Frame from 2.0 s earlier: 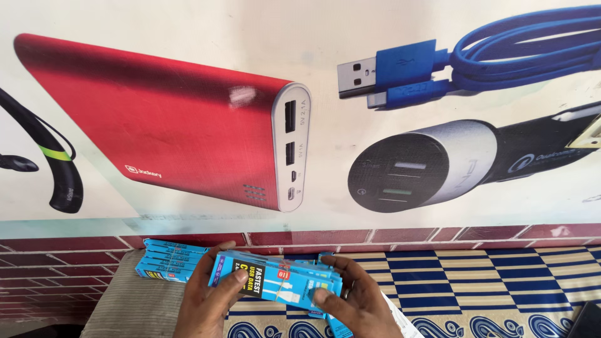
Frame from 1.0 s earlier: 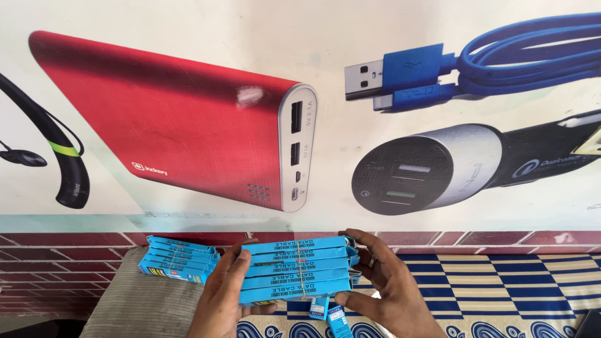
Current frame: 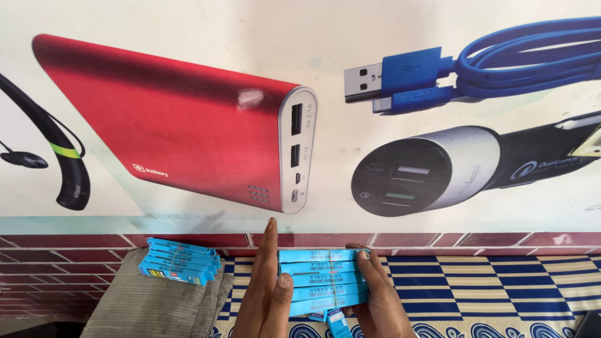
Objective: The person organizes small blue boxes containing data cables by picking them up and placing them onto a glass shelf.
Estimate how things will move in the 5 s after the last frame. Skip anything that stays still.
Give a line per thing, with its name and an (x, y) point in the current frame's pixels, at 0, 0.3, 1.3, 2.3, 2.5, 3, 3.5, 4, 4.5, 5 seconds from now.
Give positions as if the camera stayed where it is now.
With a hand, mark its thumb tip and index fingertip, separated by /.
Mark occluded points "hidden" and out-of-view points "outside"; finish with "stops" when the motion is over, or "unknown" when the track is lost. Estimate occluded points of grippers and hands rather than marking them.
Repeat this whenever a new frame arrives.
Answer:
rubber-banded bundle of blue cable boxes: (320, 280) (321, 277) (305, 277) (298, 279) (299, 271) (300, 272) (303, 260) (291, 263) stops
left hand: (281, 273)/(267, 228) (282, 274)/(266, 232) (267, 261)/(266, 244) (282, 241)/(266, 192) (299, 264)/(280, 221) (312, 267)/(292, 225) (304, 283)/(303, 252) (300, 281)/(294, 258) (303, 295)/(297, 269) (304, 301)/(291, 266)
right hand: (363, 246)/(344, 253) (368, 249)/(352, 250) (346, 261)/(348, 235) (320, 322)/(308, 291) (316, 308)/(314, 283) (322, 284)/(314, 269) (326, 281)/(317, 260) (325, 298)/(322, 264) (331, 288)/(325, 278) (338, 280)/(333, 268)

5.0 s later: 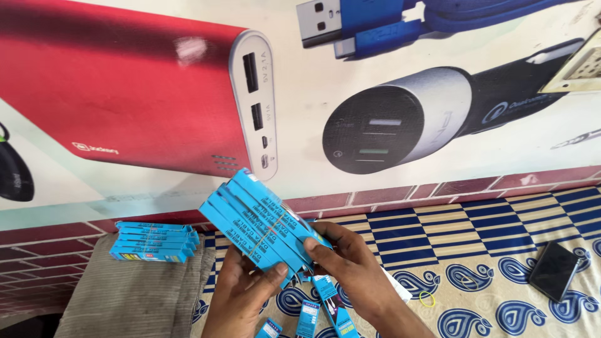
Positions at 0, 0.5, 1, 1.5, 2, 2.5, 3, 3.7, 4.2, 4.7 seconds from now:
rubber-banded bundle of blue cable boxes: (261, 226) (268, 224) (269, 221) (276, 222) (285, 227) (285, 232) (287, 234) (286, 233) (285, 234) (283, 228)
left hand: (279, 266)/(265, 233) (285, 267)/(265, 229) (289, 265)/(259, 220) (293, 268)/(266, 224) (298, 272)/(274, 219) (295, 275)/(278, 227) (292, 274)/(277, 232) (292, 273)/(274, 234) (291, 274)/(274, 235) (283, 266)/(246, 213)
right hand: (313, 241)/(308, 230) (305, 252)/(296, 252) (309, 249)/(295, 248) (304, 269)/(296, 242) (313, 261)/(303, 246) (310, 266)/(301, 241) (311, 269)/(302, 250) (310, 268)/(303, 252) (307, 267)/(300, 253) (307, 260)/(305, 238)

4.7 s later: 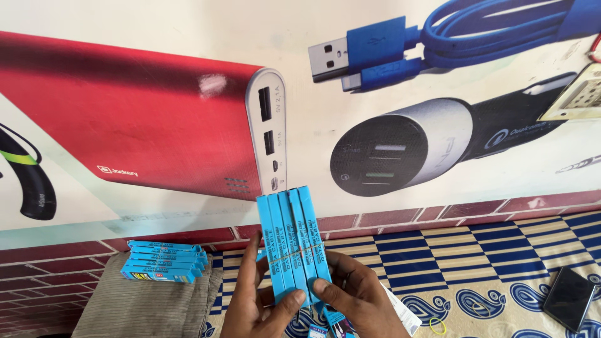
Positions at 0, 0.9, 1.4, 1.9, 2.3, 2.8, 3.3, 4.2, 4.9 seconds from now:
rubber-banded bundle of blue cable boxes: (294, 250) (251, 234) (213, 157) outside hidden hidden hidden hidden hidden
left hand: (294, 287)/(258, 234) (216, 280)/(210, 221) (86, 160)/(145, 143) outside unknown
right hand: (317, 282)/(315, 260) (283, 257)/(296, 223) (254, 166)/(258, 138) unknown

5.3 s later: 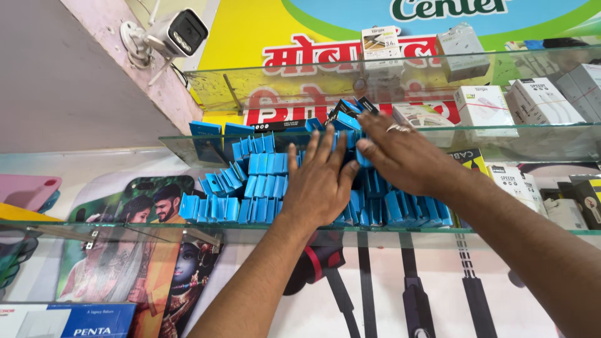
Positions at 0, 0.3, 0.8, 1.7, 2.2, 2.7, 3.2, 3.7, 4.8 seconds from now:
left hand: (355, 163)/(341, 129) (360, 168)/(345, 133) (360, 178)/(345, 142) outside unknown
right hand: (364, 147)/(365, 119) (372, 158)/(373, 126) (374, 168)/(377, 131) outside unknown

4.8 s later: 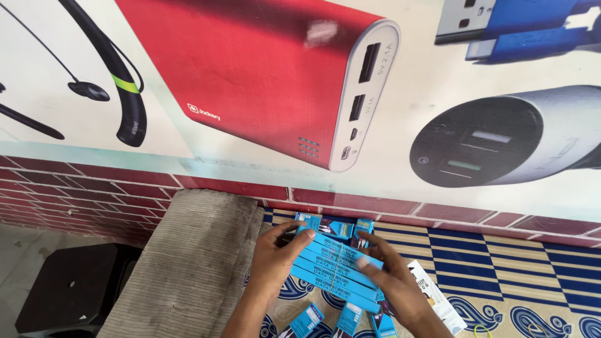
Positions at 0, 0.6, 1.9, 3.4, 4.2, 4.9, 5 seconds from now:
rubber-banded bundle of blue cable boxes: (336, 269) (358, 268) (370, 269) (368, 285) (370, 284) (365, 257) (366, 256)
left hand: (312, 234)/(309, 229) (314, 238)/(322, 241) (344, 256)/(318, 219) (379, 324)/(365, 255) (363, 319)/(360, 243) (360, 254)/(333, 249) (362, 255)/(342, 247)
right hand: (367, 255)/(359, 235) (405, 237)/(374, 240) (400, 247)/(387, 252) (380, 260)/(370, 259) (380, 262)/(371, 261) (398, 267)/(393, 264) (398, 272)/(392, 269)

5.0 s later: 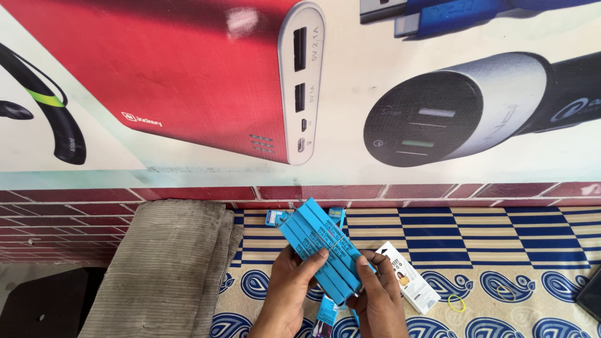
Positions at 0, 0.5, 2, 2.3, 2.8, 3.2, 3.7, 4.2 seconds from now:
rubber-banded bundle of blue cable boxes: (322, 250) (312, 256) (352, 249) (352, 250) (345, 251) (350, 247) stops
left hand: (324, 248)/(308, 242) (320, 244)/(305, 229) (320, 288)/(321, 273) (322, 294)/(324, 283) (319, 285)/(319, 275) (323, 279)/(313, 274) (321, 276)/(317, 269) (321, 276)/(318, 274)
right hand: (363, 260)/(359, 257) (345, 266)/(341, 259) (354, 247)/(343, 243) (356, 246)/(343, 243) (351, 247)/(337, 245) (360, 243)/(342, 243) stops

